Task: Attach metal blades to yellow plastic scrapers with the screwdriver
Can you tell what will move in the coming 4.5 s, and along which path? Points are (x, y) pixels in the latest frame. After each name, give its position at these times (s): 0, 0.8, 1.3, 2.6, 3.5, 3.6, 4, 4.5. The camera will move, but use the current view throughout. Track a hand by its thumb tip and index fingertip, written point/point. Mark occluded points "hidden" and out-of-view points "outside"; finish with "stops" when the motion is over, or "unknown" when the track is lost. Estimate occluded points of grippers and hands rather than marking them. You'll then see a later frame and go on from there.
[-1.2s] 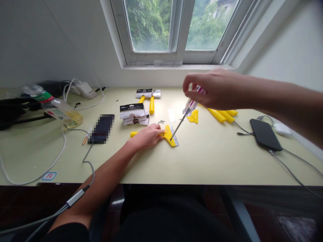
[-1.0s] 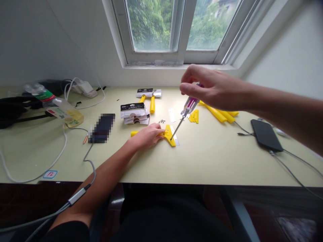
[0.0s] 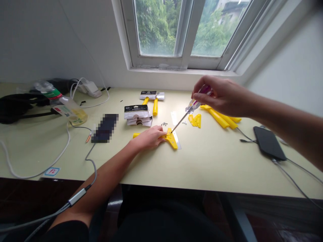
screwdriver with clear purple handle: (191, 109) (189, 110) (224, 118) hidden hidden hidden hidden (204, 137)
yellow plastic scraper body: (160, 137) (160, 137) (159, 134) (156, 131) (155, 129) (157, 129) (158, 131) (159, 133)
metal scraper blade: (177, 140) (177, 140) (177, 140) (176, 120) (171, 118) stops
left hand: (166, 140)/(167, 139) (166, 140)/(167, 140) (164, 137)/(166, 135) (160, 135)/(161, 133) (161, 133)/(163, 131) (161, 134)/(163, 131) (162, 136)/(165, 132) (166, 138)/(168, 134)
right hand: (194, 97)/(196, 94) (194, 96)/(197, 93) (192, 112)/(188, 112) (176, 121)/(172, 112) (176, 124)/(176, 126) (181, 130)/(180, 131) (184, 132)/(183, 130) (171, 128)/(171, 125)

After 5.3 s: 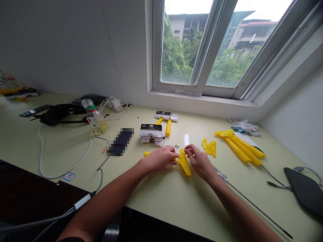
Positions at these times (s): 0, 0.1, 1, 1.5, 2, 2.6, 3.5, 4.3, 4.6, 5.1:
yellow plastic scraper body: (171, 157) (169, 154) (166, 149) (166, 145) (164, 144) (162, 140) (170, 144) (239, 148) (237, 147) (255, 157)
left hand: (176, 164)/(178, 161) (175, 160)/(176, 157) (170, 151)/(170, 149) (169, 147)/(169, 146) (168, 146)/(167, 145) (165, 141)/(165, 138) (169, 134)/(166, 131) (187, 183)/(188, 154) (190, 183)/(189, 160) (188, 178)/(189, 149)
right hand: (186, 150)/(185, 152) (188, 146)/(187, 148) (184, 140)/(180, 140) (179, 148)/(175, 141) (175, 147)/(174, 147) (179, 144)/(177, 146) (164, 147)/(162, 142) (245, 147)/(245, 148) (244, 149)/(249, 149) (212, 145)/(210, 143)

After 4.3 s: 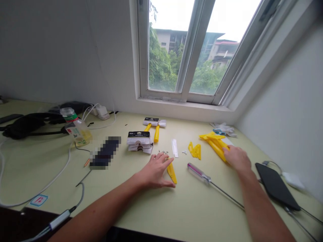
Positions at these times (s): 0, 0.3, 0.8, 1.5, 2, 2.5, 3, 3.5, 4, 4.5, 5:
yellow plastic scraper body: (220, 149) (219, 149) (233, 157) stops
yellow plastic clamp plate: (172, 173) (173, 171) (173, 169) (207, 145) (203, 149) (199, 150) stops
small metal nut: hidden hidden hidden (172, 178) (172, 178) (172, 178) (170, 176) (168, 178) (175, 166) (189, 153) (188, 154)
left hand: (175, 189)/(175, 159) (178, 189)/(176, 165) (176, 183)/(176, 154) (170, 174)/(176, 166) (171, 169)/(174, 172) (169, 168)/(173, 170) (167, 165)/(172, 161) (164, 158)/(168, 153) (171, 153)/(172, 149) (181, 154)/(185, 156) (183, 152)/(186, 154)
right hand: (225, 147)/(226, 148) (224, 150)/(228, 149) (196, 148)/(195, 146) (207, 145)/(205, 143) (208, 149)/(203, 146) (205, 152)/(200, 150) (173, 177)/(171, 179) (169, 178)/(169, 181) (179, 167)/(178, 169) (191, 153)/(188, 154) (190, 154)/(189, 155)

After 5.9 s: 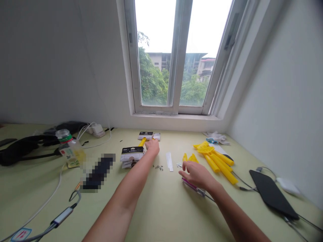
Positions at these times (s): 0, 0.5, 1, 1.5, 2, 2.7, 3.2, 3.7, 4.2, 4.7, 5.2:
yellow scraper with metal blade: (154, 144) (164, 142) (159, 158) (159, 165) (180, 143) (186, 138) (185, 142) (182, 147) (180, 150) (174, 158) (155, 171)
black and white cardboard sleeve: (154, 136) (165, 132) (163, 148) (166, 154) (168, 179) (135, 155) stops
black and white cardboard sleeve: (132, 153) (132, 153) (131, 164) (127, 174) (127, 174) (127, 174) (131, 191) (133, 141) (135, 151) stops
left hand: (159, 145)/(156, 142) (165, 145)/(163, 139) (162, 168)/(155, 159) (154, 161)/(152, 157) (153, 181)/(155, 166) (128, 158)/(126, 155) (129, 198)/(135, 181) (134, 148)/(135, 138) (134, 154)/(138, 146) (135, 143)/(136, 137) (159, 179)/(156, 177)
right hand: (181, 172)/(185, 173) (185, 149)/(186, 152) (173, 143)/(173, 149) (171, 146)/(171, 150) (196, 130)/(194, 132) (202, 127)/(201, 128) (199, 128)/(197, 129) (194, 130)/(193, 132) (189, 132)/(188, 135) (180, 137)/(180, 141) (181, 178)/(183, 172)

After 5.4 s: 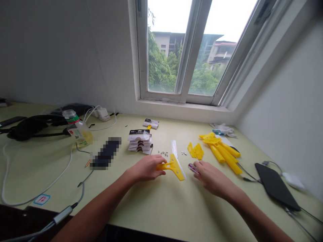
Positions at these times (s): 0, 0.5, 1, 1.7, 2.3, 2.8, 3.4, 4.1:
screwdriver with clear purple handle: (212, 182) (196, 142) (190, 146) (182, 142) (185, 141) (184, 145) stops
yellow scraper with metal blade: (165, 167) (161, 171) stops
left hand: (165, 173)/(167, 165) (165, 177)/(176, 176) stops
right hand: (196, 174)/(196, 172) (202, 120)/(204, 131) (185, 126)/(189, 135) (174, 134)/(174, 128) (189, 135)/(187, 134) (187, 131)/(188, 133) (184, 122)/(196, 131) (187, 126)/(193, 131)

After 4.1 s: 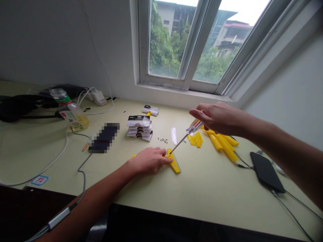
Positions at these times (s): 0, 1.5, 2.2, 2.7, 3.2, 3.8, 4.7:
screwdriver with clear purple handle: (189, 132) (190, 132) (189, 135) (192, 131) (197, 140) (196, 140) (197, 143)
right hand: (193, 112)/(197, 119) (195, 119)/(187, 113) (192, 119)/(191, 117) (200, 120)/(199, 118) (206, 124)/(202, 123) (203, 124)/(202, 123) (203, 128)/(207, 128)

